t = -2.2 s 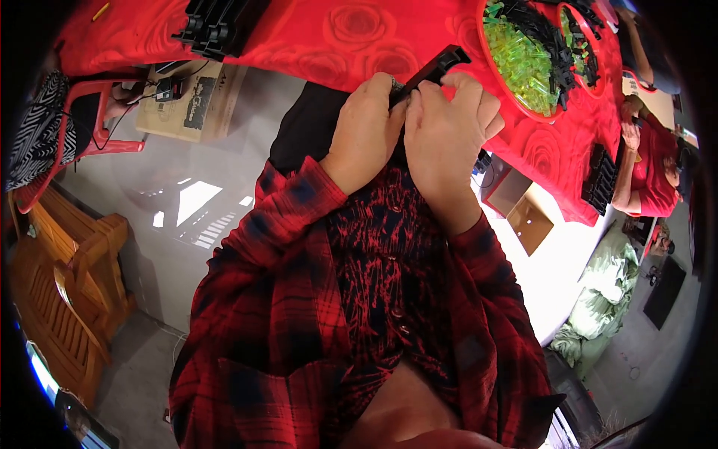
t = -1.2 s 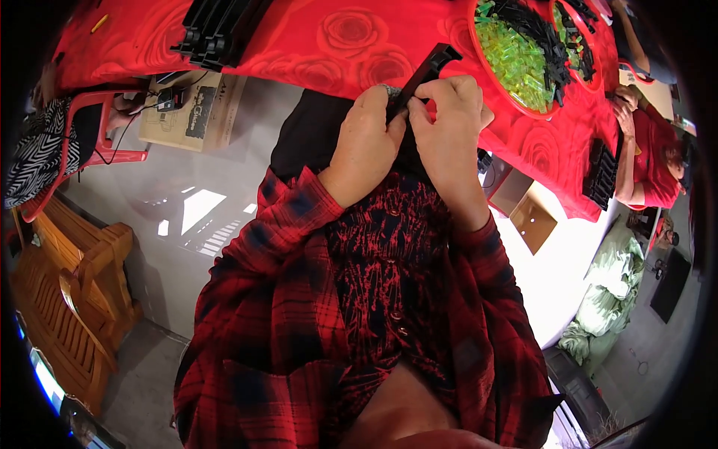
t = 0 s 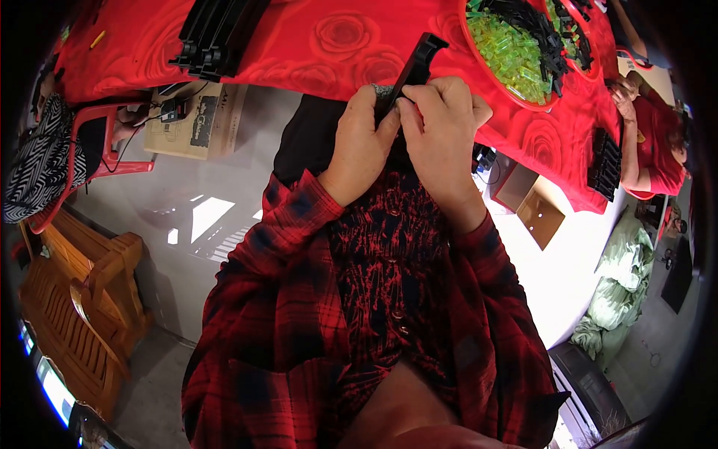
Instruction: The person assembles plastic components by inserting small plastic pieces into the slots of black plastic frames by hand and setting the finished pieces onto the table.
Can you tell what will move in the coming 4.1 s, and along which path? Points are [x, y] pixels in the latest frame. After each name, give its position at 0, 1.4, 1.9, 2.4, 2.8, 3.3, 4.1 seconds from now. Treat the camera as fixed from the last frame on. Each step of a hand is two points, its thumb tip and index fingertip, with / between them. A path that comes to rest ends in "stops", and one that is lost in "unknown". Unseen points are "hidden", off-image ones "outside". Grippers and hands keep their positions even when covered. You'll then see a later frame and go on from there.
long black plastic frame: [392, 103] [397, 116] [406, 133] [410, 134] [403, 139] [406, 147] [411, 149]
small black plastic insert: hidden hidden [452, 107] [443, 116] [420, 128] hidden hidden
left hand: [397, 110]/[388, 99] [407, 123]/[401, 115] [401, 140]/[403, 138] [395, 119]/[421, 122] [394, 118]/[421, 122] [394, 114]/[423, 128] [401, 146]/[432, 136]
right hand: [405, 104]/[408, 92] [416, 118]/[422, 112] [464, 111]/[472, 111] [448, 113]/[455, 109] [428, 127]/[432, 126] [426, 120]/[433, 121] [431, 124]/[437, 120]

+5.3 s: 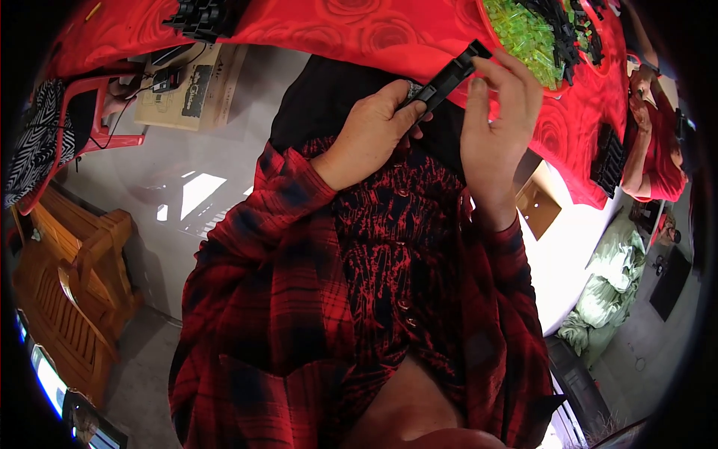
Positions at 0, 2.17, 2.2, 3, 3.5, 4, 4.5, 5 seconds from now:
long black plastic frame: [423, 102] [435, 94] [436, 94] [431, 89] [407, 77] [405, 46] [398, 48] [427, 71]
left hand: [420, 106]/[423, 110] [424, 102]/[430, 99] [425, 104]/[433, 100] [420, 95]/[438, 83] [343, 22]/[394, 40] [387, 35]/[409, 30] [391, 54]/[392, 44] [420, 78]/[416, 75]
right hand: [478, 83]/[480, 64] [465, 71]/[496, 46] [468, 69]/[496, 45] [474, 60]/[503, 39] [472, 102]/[484, 64] [429, 101]/[451, 71] [413, 134]/[415, 79] [507, 16]/outside

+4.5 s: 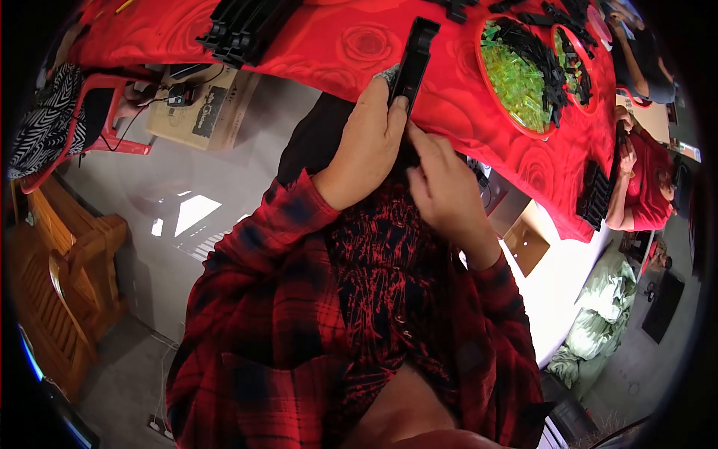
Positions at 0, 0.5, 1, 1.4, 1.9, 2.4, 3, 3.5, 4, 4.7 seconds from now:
long black plastic frame: [404, 95] [427, 118] [431, 118] [432, 124] [427, 108] [425, 92] [439, 87] [398, 66] [407, 74] [405, 77]
left hand: [397, 100]/[398, 92] [420, 123]/[417, 120] [431, 121]/[424, 128] [432, 130]/[429, 127] [428, 114]/[429, 117] [419, 60]/[441, 81] [436, 71]/[443, 80] [399, 76]/[383, 66] [411, 82]/[397, 59] [400, 107]/[399, 82]
right hand: [411, 173]/[416, 124] [499, 70]/[479, 46] [495, 66]/[460, 50] [493, 76]/[465, 65] [488, 61]/[459, 52] [490, 40]/[462, 36] [501, 43]/[474, 34] [524, 71]/[528, 67] [504, 54]/[508, 48] [503, 49]/[503, 44]

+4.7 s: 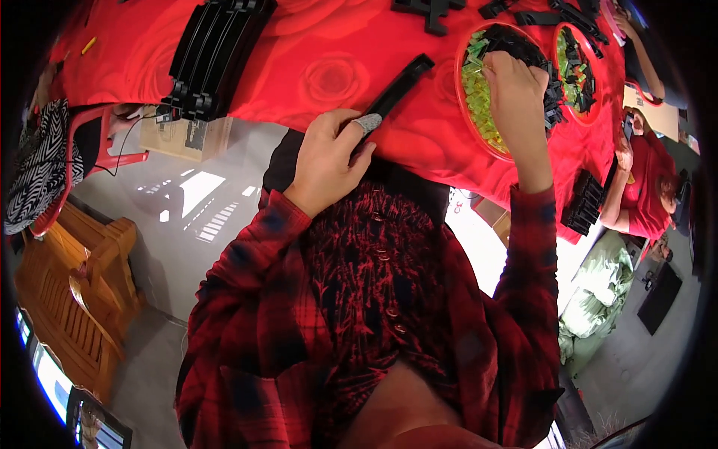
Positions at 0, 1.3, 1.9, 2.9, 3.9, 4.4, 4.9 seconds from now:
long black plastic frame: [375, 113] [378, 112] [377, 113] [382, 104] [405, 116] [406, 116] [393, 121]
small translucent green plastic piece: hidden [400, 94] [399, 94] [422, 102] [423, 88] [425, 92] [414, 98]
left hand: [370, 145]/[368, 120] [369, 140]/[371, 129] [371, 140]/[369, 133] [354, 94]/[365, 49] [382, 70]/[375, 41] [425, 141]/[385, 95] [397, 136]/[388, 106]
right hand: [489, 72]/[490, 66] [408, 96]/[406, 91] [405, 96]/[404, 91] [432, 103]/[429, 98] [432, 90]/[431, 80] [432, 93]/[432, 84] [418, 98]/[422, 92]

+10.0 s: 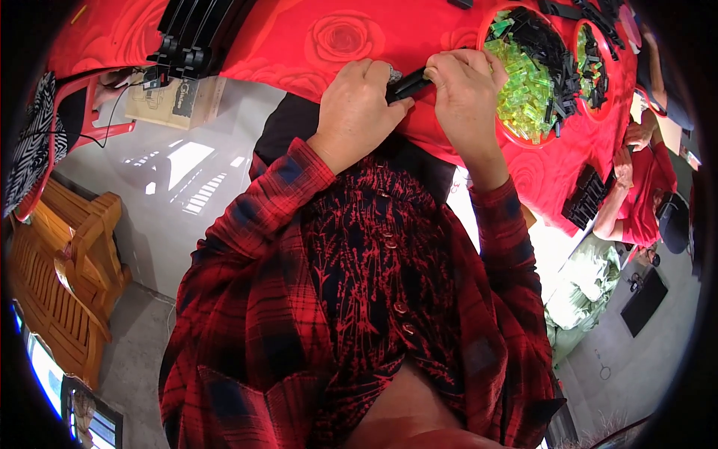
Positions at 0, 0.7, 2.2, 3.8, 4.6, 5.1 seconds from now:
long black plastic frame: [402, 88] [401, 86] [401, 87] [396, 88] [407, 87] [421, 129]
left hand: [407, 103]/[385, 80] [408, 101]/[384, 79] [405, 102]/[382, 82] [404, 102]/[386, 80] [412, 116]/[398, 73] [427, 167]/[423, 128]
right hand: [431, 70]/[432, 69] [432, 68]/[433, 65] [430, 66]/[430, 64] [415, 87]/[406, 77] [511, 53]/[510, 43] [482, 114]/[497, 84]

